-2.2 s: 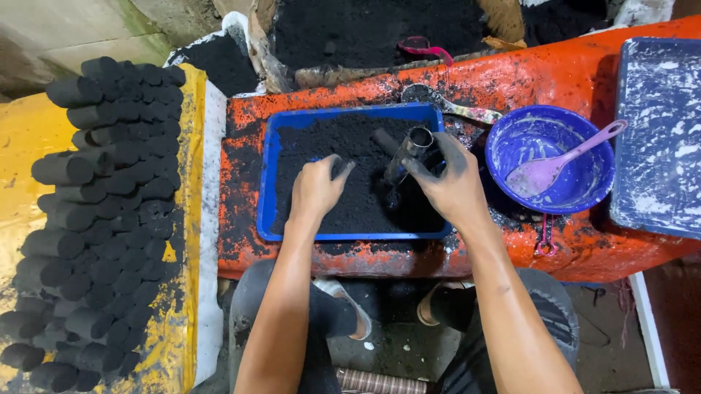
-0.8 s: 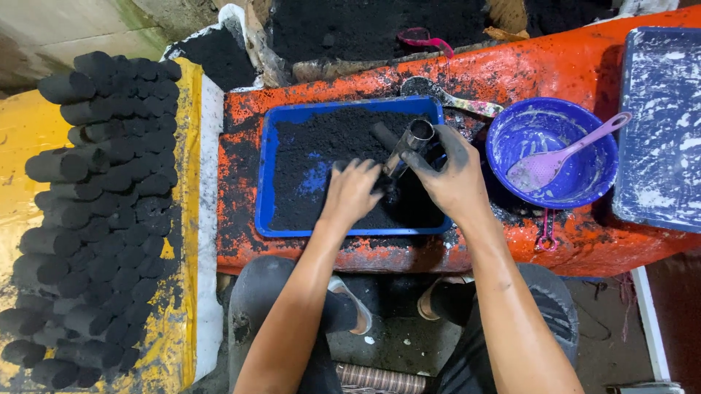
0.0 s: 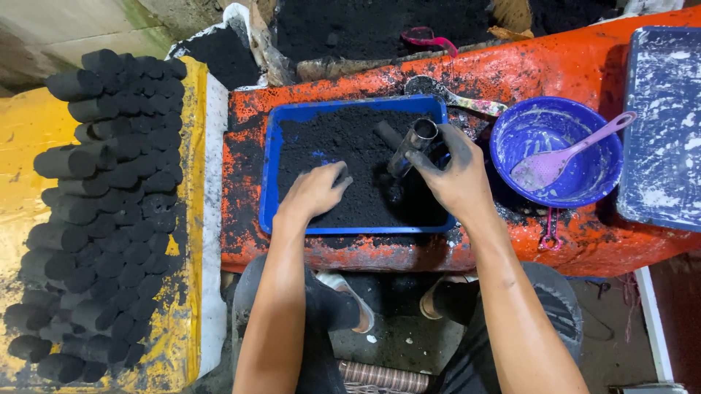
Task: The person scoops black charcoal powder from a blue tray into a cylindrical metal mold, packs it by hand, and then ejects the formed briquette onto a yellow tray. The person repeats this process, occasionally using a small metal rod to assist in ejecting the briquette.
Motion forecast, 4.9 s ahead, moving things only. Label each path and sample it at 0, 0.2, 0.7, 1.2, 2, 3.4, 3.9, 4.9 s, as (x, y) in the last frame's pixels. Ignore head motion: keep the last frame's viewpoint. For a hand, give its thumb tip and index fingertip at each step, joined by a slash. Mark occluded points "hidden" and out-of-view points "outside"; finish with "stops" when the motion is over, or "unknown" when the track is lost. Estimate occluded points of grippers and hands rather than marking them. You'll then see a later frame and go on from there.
cylindrical metal mold: (414, 147) (415, 146) (416, 144) (413, 147) (421, 144) (418, 145) (381, 160) (311, 147)
left hand: (349, 183)/(348, 172) (350, 184)/(345, 179) (398, 200)/(384, 148) (373, 169)/(364, 174) (372, 164)/(365, 170) (360, 171)/(355, 152) (381, 202)/(364, 147) (325, 157)/(313, 145)
right hand: (409, 150)/(423, 145) (409, 148)/(423, 143) (411, 147)/(425, 144) (407, 148)/(424, 147) (419, 148)/(431, 144) (413, 151)/(427, 145) (377, 170)/(387, 142) (346, 191)/(356, 158)

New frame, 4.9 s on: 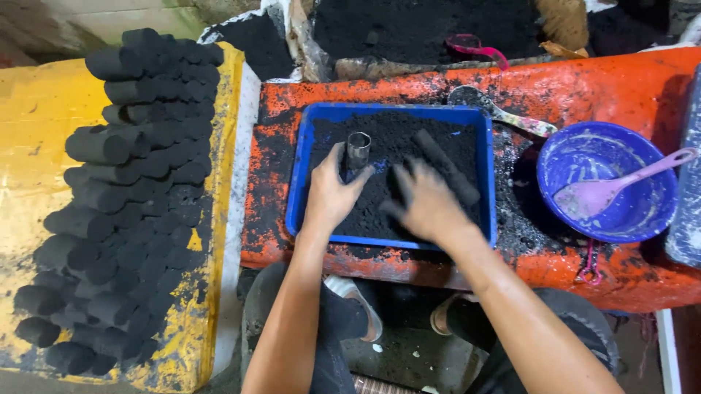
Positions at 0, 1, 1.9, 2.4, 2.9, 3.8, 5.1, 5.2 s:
cylindrical metal mold: (357, 154) (370, 147) (372, 148) (373, 149) (374, 161) (378, 159) (356, 153) (361, 155)
dark charcoal-coated rod: (446, 167) (446, 167) (446, 167) (446, 167) (446, 167) (446, 167) (433, 164) (439, 152)
left hand: (372, 167)/(358, 152) (384, 159)/(371, 145) (386, 159)/(373, 143) (386, 160)/(373, 141) (389, 174)/(373, 152) (394, 176)/(375, 153) (374, 163)/(355, 146) (378, 169)/(361, 151)
right hand: (385, 203)/(397, 169) (426, 175)/(427, 165) (430, 168)/(433, 176) (427, 170)/(426, 173) (419, 237)/(439, 192) (420, 183)/(427, 160) (464, 185)/(457, 146) (464, 170)/(463, 140)

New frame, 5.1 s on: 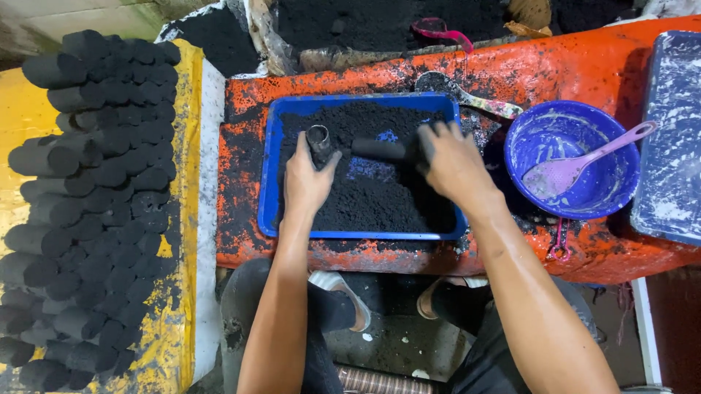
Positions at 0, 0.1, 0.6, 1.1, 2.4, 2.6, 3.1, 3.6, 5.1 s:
cylindrical metal mold: (320, 146) (325, 147) (295, 139) (294, 132) (317, 149) (319, 148) (318, 156) (333, 153) (346, 153)
dark charcoal-coated rod: (396, 152) (400, 139) (401, 128) (360, 146) (397, 149) stops
left hand: (338, 155)/(319, 139) (342, 161)/(325, 144) (317, 147)/(297, 129) (315, 135)/(296, 123) (333, 155)/(309, 137) (334, 156)/(311, 136) (336, 161)/(315, 141) (348, 162)/(330, 138) (363, 168)/(340, 142)
right hand: (431, 171)/(422, 132) (429, 155)/(426, 125) (406, 153)/(393, 119) (370, 147)/(354, 140) (373, 183)/(362, 169) (372, 173)/(357, 165) (371, 181)/(357, 165) (390, 185)/(382, 168) (388, 187)/(388, 160)

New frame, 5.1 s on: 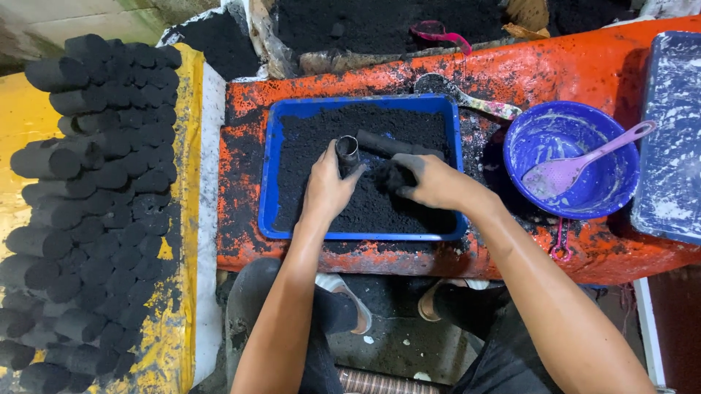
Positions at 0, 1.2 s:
right hand: (389, 189)/(389, 162) (369, 214)/(372, 174)

